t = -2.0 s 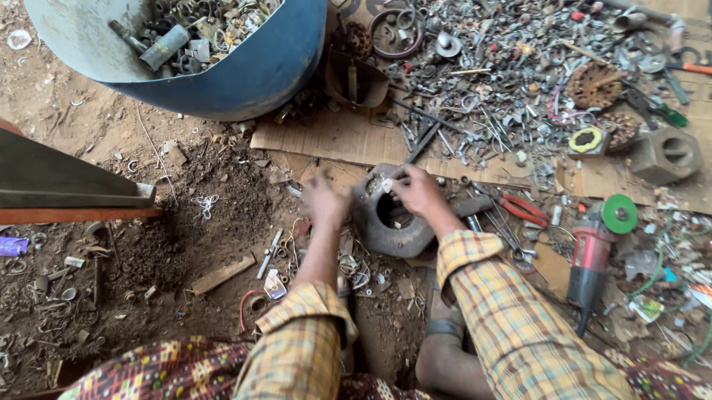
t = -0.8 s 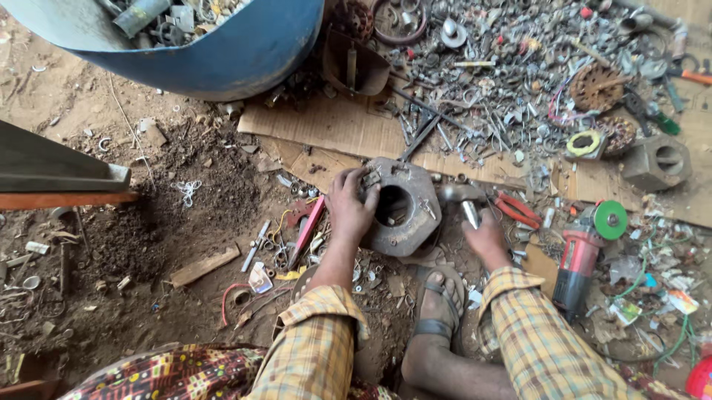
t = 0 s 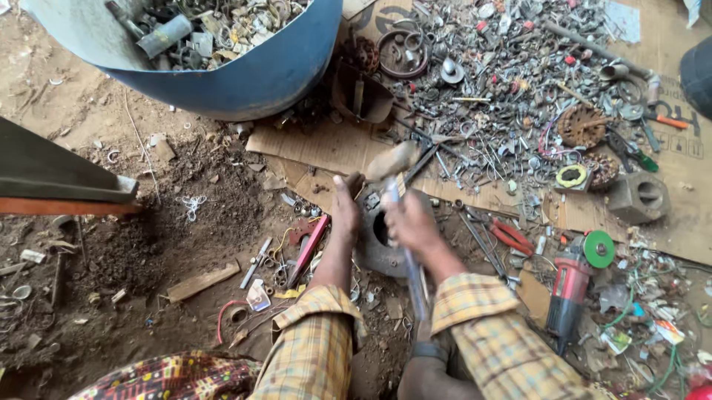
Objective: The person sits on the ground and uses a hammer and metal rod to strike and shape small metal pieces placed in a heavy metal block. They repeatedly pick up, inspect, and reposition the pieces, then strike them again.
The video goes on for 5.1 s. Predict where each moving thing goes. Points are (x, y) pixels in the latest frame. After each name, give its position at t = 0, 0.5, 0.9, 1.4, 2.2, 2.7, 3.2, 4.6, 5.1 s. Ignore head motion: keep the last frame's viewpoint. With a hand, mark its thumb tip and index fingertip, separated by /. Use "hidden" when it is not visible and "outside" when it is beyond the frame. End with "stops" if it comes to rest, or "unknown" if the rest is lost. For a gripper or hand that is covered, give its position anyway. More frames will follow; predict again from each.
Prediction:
steel-handled sledge hammer: (398, 211) (395, 225) (439, 198) (428, 220) (421, 224) (416, 167) (404, 219) (372, 184) (388, 190)
left hand: (336, 178)/(358, 172) (338, 175)/(362, 168) (380, 206)/(375, 188) (377, 208)/(370, 198) (381, 211)/(373, 196) (350, 200)/(346, 185) (352, 191)/(364, 185) (382, 203)/(377, 194) (380, 202)/(371, 184)
right hand: (387, 198)/(389, 203) (388, 210)/(392, 204) (443, 178)/(442, 184) (420, 200)/(420, 204) (413, 206)/(413, 209) (438, 174)/(428, 173) (406, 194)/(409, 193) (429, 170)/(429, 168) (420, 177)/(422, 178)

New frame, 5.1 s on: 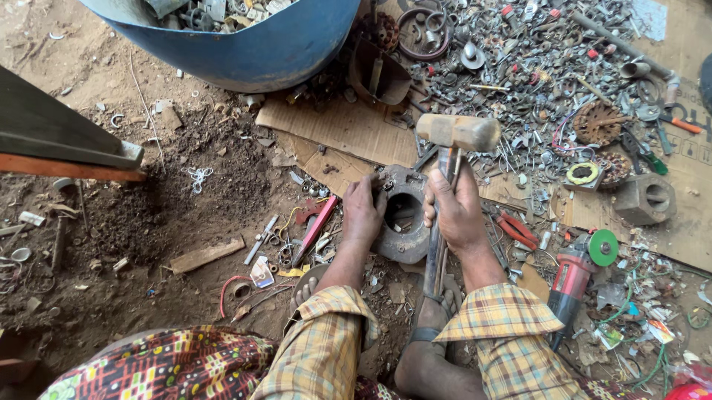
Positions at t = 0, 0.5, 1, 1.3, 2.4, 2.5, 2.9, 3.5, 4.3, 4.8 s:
steel-handled sledge hammer: (447, 183) (429, 196) (422, 205) (426, 203) (587, 134) (600, 146) (432, 206) (406, 222) (478, 219) (472, 256)
small whitish metal piece: (385, 184) (385, 186) (388, 185) (389, 184) (386, 186) (386, 186) (386, 186) (386, 185) (387, 184) (384, 166)
left hand: (384, 194)/(377, 175) (384, 194)/(378, 181) (384, 194)/(379, 180) (384, 196)/(379, 183) (356, 174)/(354, 165) (349, 164)/(356, 158) (354, 173)/(376, 175) (356, 157)/(381, 158) (385, 189)/(382, 178) (375, 163)/(376, 165)
right hand: (434, 172)/(434, 173) (413, 183)/(415, 179) (405, 190)/(410, 185) (419, 186)/(423, 187) (543, 161)/(532, 144) (510, 169)/(507, 153) (423, 194)/(427, 191) (390, 200)/(399, 201) (473, 194)/(475, 200) (473, 230)/(469, 236)

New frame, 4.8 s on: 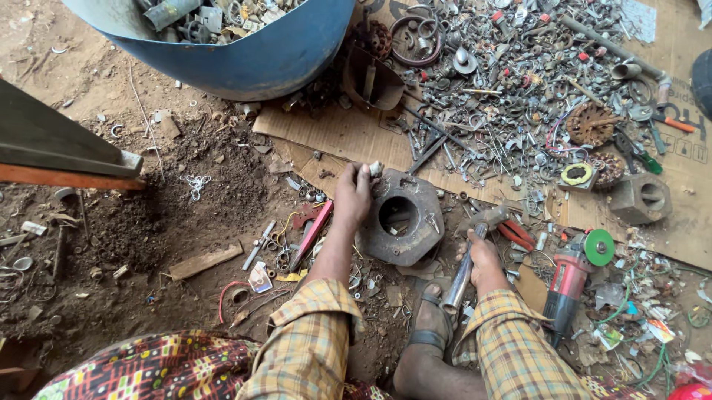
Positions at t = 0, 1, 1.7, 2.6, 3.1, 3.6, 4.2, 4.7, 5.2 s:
steel-handled sledge hammer: (469, 256) (469, 253) (465, 255) (462, 258) (461, 260) (459, 261) (440, 260) (514, 332) (514, 332)
small whitish metal piece: (375, 169) (448, 140) (526, 137) (556, 149) (558, 150) (595, 150) (611, 158) (663, 191) (711, 258)
left hand: (367, 166)/(369, 169) (442, 151)/(443, 135) (500, 152)/(513, 126) (527, 180)/(534, 138) (528, 173)/(526, 147) (532, 169)/(543, 149) (550, 174)/(566, 147) (606, 199)/(601, 168) (645, 248)/(653, 212)
right hand: (470, 229)/(466, 236) (471, 232)/(467, 239) (468, 234)/(464, 239) (465, 234)/(463, 238) (464, 237)/(466, 242) (468, 240)/(466, 241) (477, 230)/(468, 236) (697, 148)/(646, 133) (679, 228)/(663, 203)

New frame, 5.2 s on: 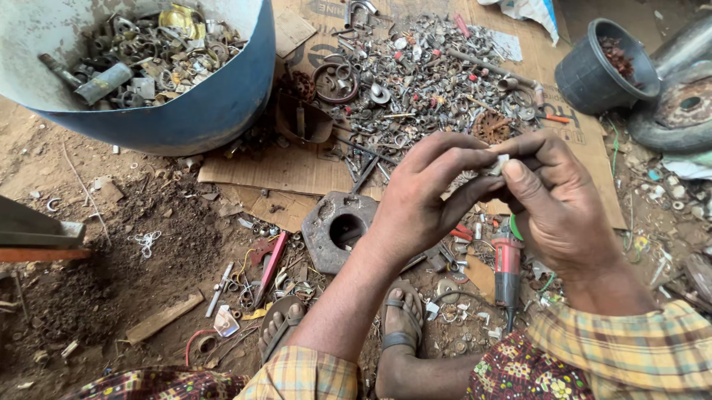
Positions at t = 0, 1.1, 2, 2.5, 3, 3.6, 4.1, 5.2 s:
small whitish metal piece: (497, 164) (511, 163) (521, 161) (518, 156) (517, 164) (516, 159) (515, 155) (529, 173)
left hand: (493, 185)/(486, 157) (488, 176)/(482, 153) (496, 180)/(490, 143) (492, 172)/(487, 148) (496, 185)/(483, 150) (480, 174)/(482, 142) (472, 151)/(473, 133) (461, 169)/(460, 174)
right hand: (513, 168)/(501, 155) (504, 179)/(503, 170) (514, 170)/(509, 149) (509, 159)/(497, 152) (505, 160)/(495, 157) (494, 158)/(481, 163) (498, 155)/(482, 151) (496, 167)/(484, 174)

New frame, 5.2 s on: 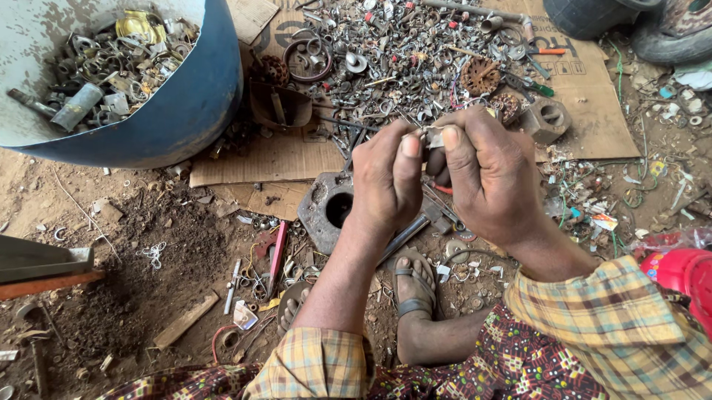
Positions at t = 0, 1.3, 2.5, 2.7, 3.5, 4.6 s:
steel-handled sledge hammer: (412, 230) (412, 230) (400, 241) (398, 239) (449, 187) (462, 234)
red metal chisel rod: (277, 258) (277, 258) (271, 248) (264, 240) (326, 199) (365, 206)
small whitish metal piece: (433, 137) (362, 227) stops
left hand: (411, 137)/(419, 141) (304, 177)/(304, 185) (283, 247)/(267, 246) (267, 236)/(255, 238) (337, 171)/(344, 168) (383, 196)/(384, 187)
right hand: (446, 128)/(438, 138) (369, 223)/(374, 220) (398, 242)/(407, 226) (393, 240)/(404, 228) (453, 197)/(442, 194) (451, 248)/(460, 219)

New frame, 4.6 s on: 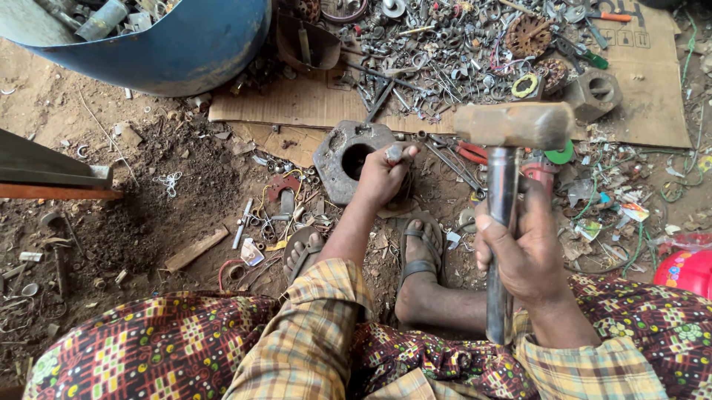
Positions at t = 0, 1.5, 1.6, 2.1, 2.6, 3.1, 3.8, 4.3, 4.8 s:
steel-handled sledge hammer: (503, 200) (487, 204) (558, 176) (448, 201) (514, 184) (513, 186) (495, 197) (481, 202) (570, 131)
red metal chisel rod: (393, 161) (396, 163) (395, 162) (392, 162) (375, 159) (368, 153) (370, 158) (377, 159) (374, 163)
left hand: (411, 157)/(414, 148) (411, 167)/(422, 158) (412, 164)/(422, 157) (409, 163)/(418, 156) (388, 147)/(397, 138) (375, 130)/(380, 122) (383, 140)/(390, 131) (393, 142)/(397, 136) (389, 154)/(399, 146)
right hand: (481, 218)/(497, 188) (471, 223)/(478, 204) (518, 216)/(527, 184) (437, 226)/(442, 205) (487, 208)/(492, 182) (488, 205)/(495, 185) (473, 210)/(477, 192) (460, 215)/(466, 195) (490, 198)/(498, 164)

